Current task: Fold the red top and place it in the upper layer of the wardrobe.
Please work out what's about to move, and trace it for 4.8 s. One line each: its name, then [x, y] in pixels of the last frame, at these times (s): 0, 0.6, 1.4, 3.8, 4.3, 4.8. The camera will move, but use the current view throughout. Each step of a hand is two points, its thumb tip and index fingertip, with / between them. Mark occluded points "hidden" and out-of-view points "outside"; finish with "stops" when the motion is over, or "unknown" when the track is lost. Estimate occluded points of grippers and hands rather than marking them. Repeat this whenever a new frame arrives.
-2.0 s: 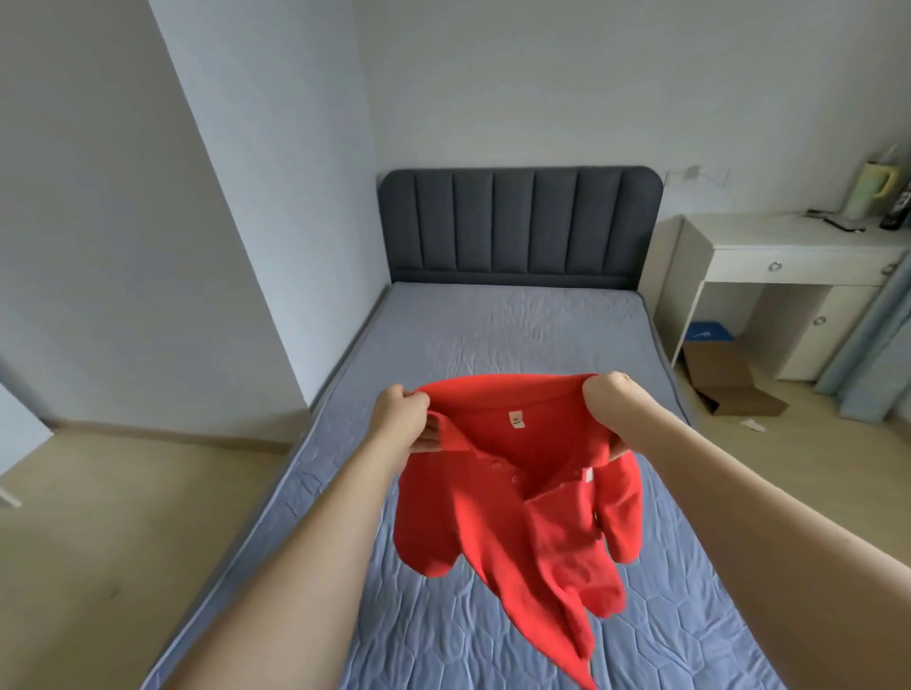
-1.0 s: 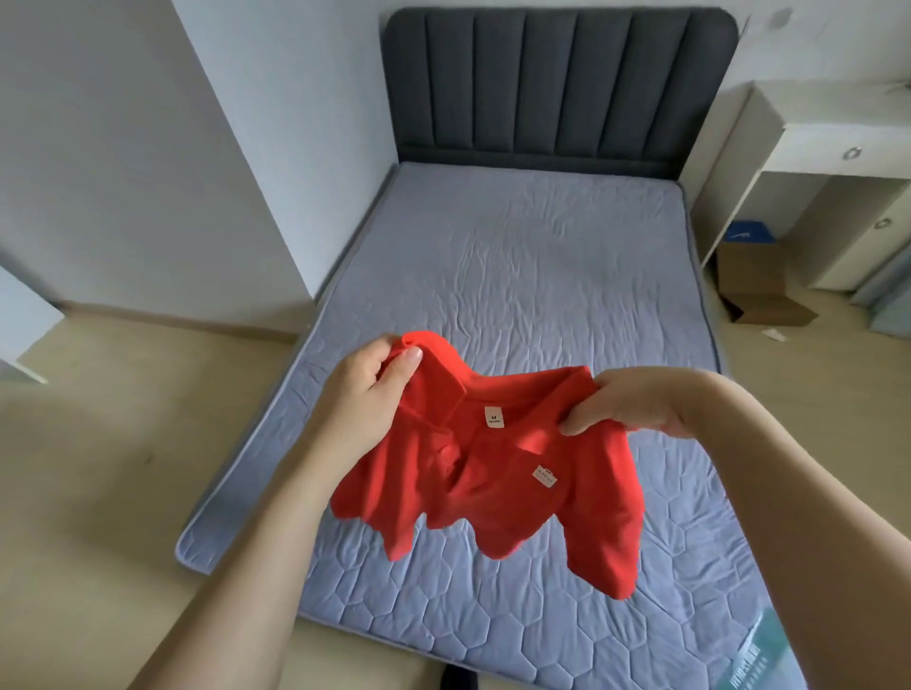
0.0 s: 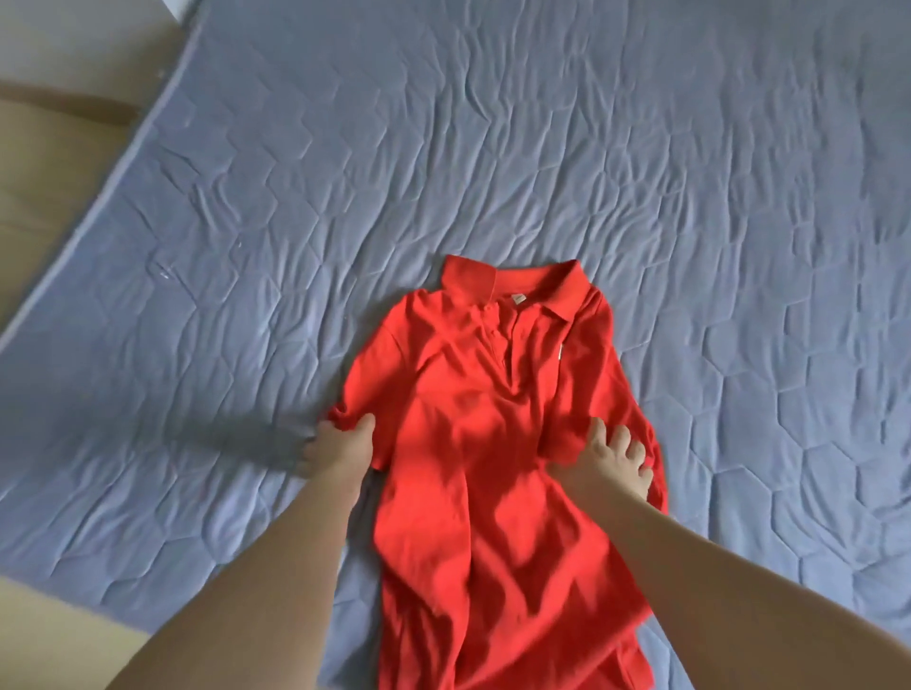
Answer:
red polo top: [498, 477] [508, 468] [511, 472] [602, 623] [581, 522] [564, 441]
left hand: [372, 413]/[342, 430] [318, 385]/[300, 378] [408, 474]/[364, 465] outside unknown
right hand: [550, 461]/[597, 424] [688, 359]/[679, 374] [607, 451]/[609, 441] outside unknown

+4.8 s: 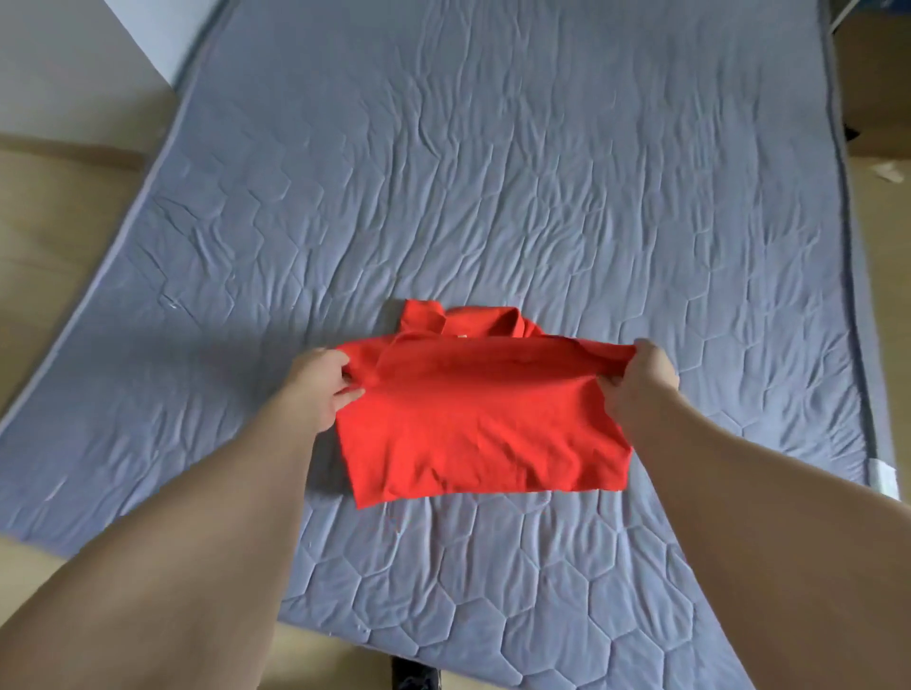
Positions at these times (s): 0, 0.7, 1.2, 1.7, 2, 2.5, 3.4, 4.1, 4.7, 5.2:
red polo top: [481, 410] [464, 389] [471, 421] [453, 430] [438, 433] [409, 446] [191, 217] [430, 476] [412, 444] [401, 438]
left hand: [347, 367]/[356, 359] [348, 385]/[335, 389] [387, 378]/[363, 391] [384, 435]/[374, 447] [398, 469]/[390, 473] [357, 480]/[350, 477] [234, 347]/[236, 330] [450, 568]/[444, 536] [386, 409]/[367, 403] [373, 377]/[365, 381]
right hand: [632, 342]/[621, 346] [540, 408]/[547, 421] [524, 374]/[531, 385] [440, 375]/[438, 307] [402, 405]/[335, 379] [376, 404]/[362, 400] [345, 205]/[324, 201] [525, 472]/[509, 468] [422, 378]/[443, 343] [420, 332]/[426, 324]

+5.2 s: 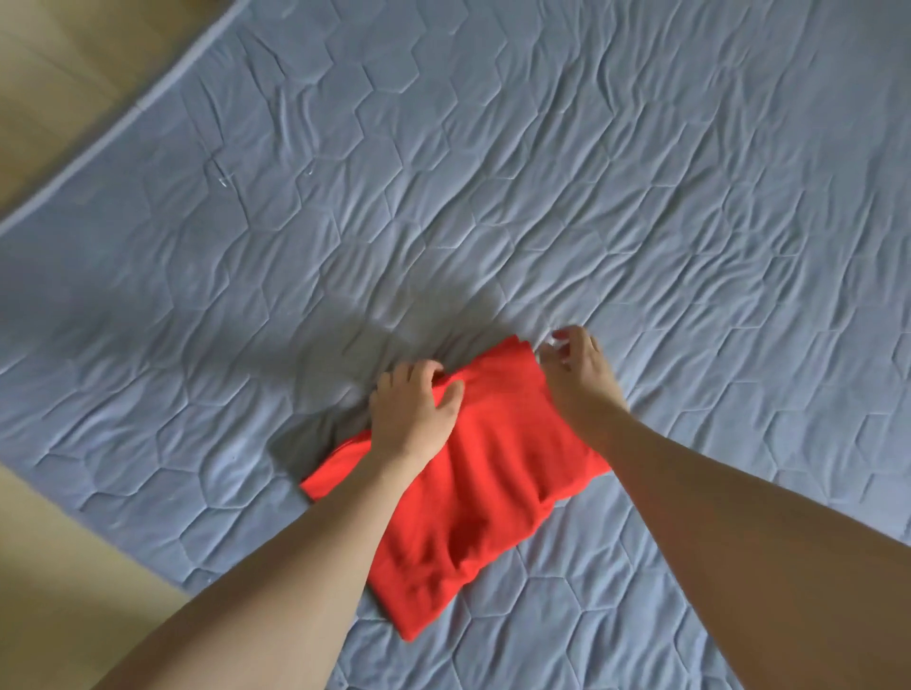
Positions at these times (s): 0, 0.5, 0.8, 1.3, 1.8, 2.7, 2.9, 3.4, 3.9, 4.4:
red polo top: [467, 477] [469, 467] [479, 468] [467, 455] [432, 483] [429, 495] [427, 500] hidden hidden hidden
left hand: [455, 382]/[438, 378] [467, 349]/[457, 343] [519, 363]/[470, 348] [474, 411]/[458, 344] [403, 417]/[421, 399] [396, 426]/[384, 415] [353, 393]/[340, 401] unknown
right hand: [543, 348]/[547, 337] [569, 421]/[571, 432] [577, 404]/[610, 418] [545, 439]/[551, 430] [511, 509]/[504, 463] [489, 459]/[478, 490] [520, 435]/[506, 467] unknown

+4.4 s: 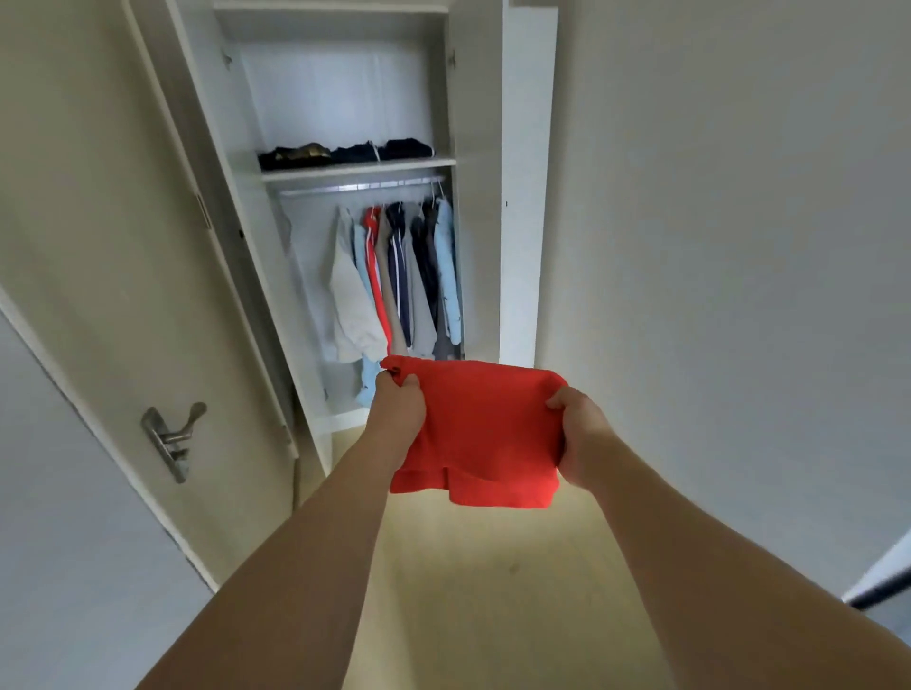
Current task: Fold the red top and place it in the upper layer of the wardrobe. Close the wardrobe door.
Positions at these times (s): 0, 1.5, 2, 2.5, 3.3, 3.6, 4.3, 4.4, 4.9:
red polo top: [480, 430] [342, 152] [311, 113] [295, 130] [292, 143] [295, 135] stops
left hand: [405, 376]/[397, 371] [315, 137]/[313, 137] [283, 99]/[276, 99] [281, 123]/[278, 127] [286, 133]/[277, 127] [288, 118]/[279, 104] [285, 123]/[272, 101] [279, 119]/[265, 96] [247, 122]/[224, 96]
right hand: [539, 406]/[531, 407] [367, 142]/[365, 143] [331, 107]/[332, 109] [292, 114]/[292, 115] [296, 134]/[298, 133] [308, 125]/[310, 118] [315, 132]/[311, 121] [309, 128]/[304, 116] [270, 120]/[255, 97]

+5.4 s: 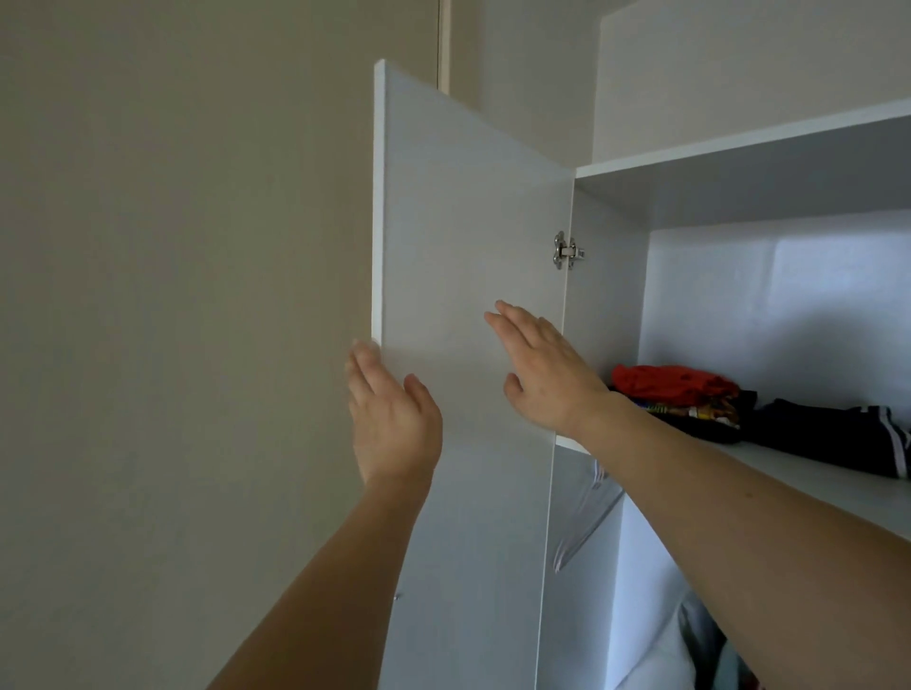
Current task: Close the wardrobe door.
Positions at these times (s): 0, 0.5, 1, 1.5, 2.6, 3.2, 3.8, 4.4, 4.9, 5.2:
white wardrobe door: [470, 391] [543, 416] [712, 424] [722, 385] [680, 431] stops
left hand: [405, 379]/[363, 346] [524, 406]/[516, 418] [796, 440]/[706, 363] [856, 424]/[758, 354] outside unknown
right hand: [513, 373]/[489, 310] [604, 334]/[515, 271] [901, 338]/[801, 272] outside/[871, 288] outside unknown

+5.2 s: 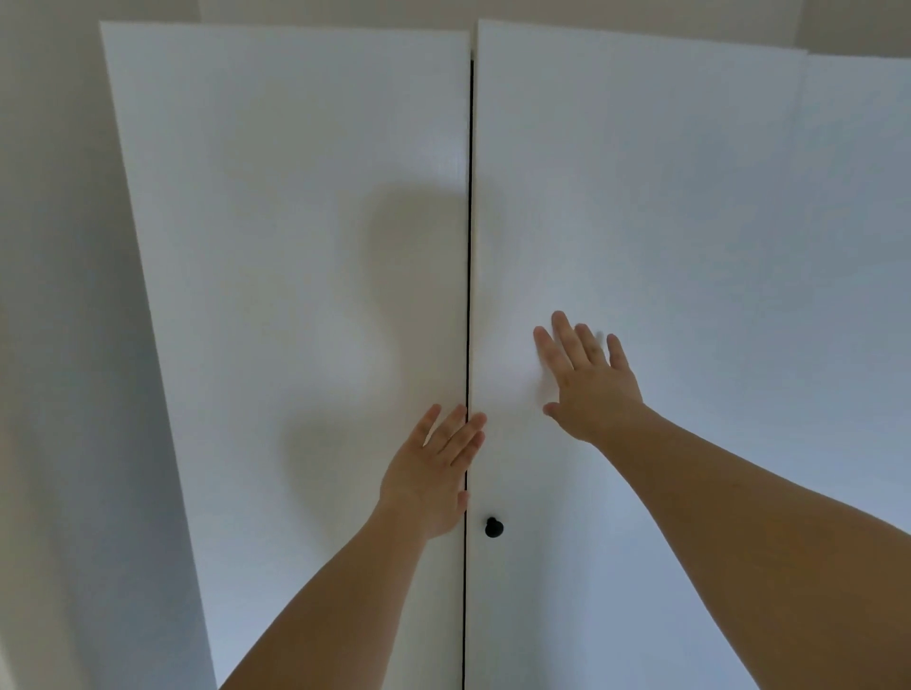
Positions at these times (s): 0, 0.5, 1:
white wardrobe door: [619, 370] [609, 353] [612, 359]
left hand: [474, 481]/[484, 422] [469, 464]/[480, 409] [460, 462]/[472, 410]

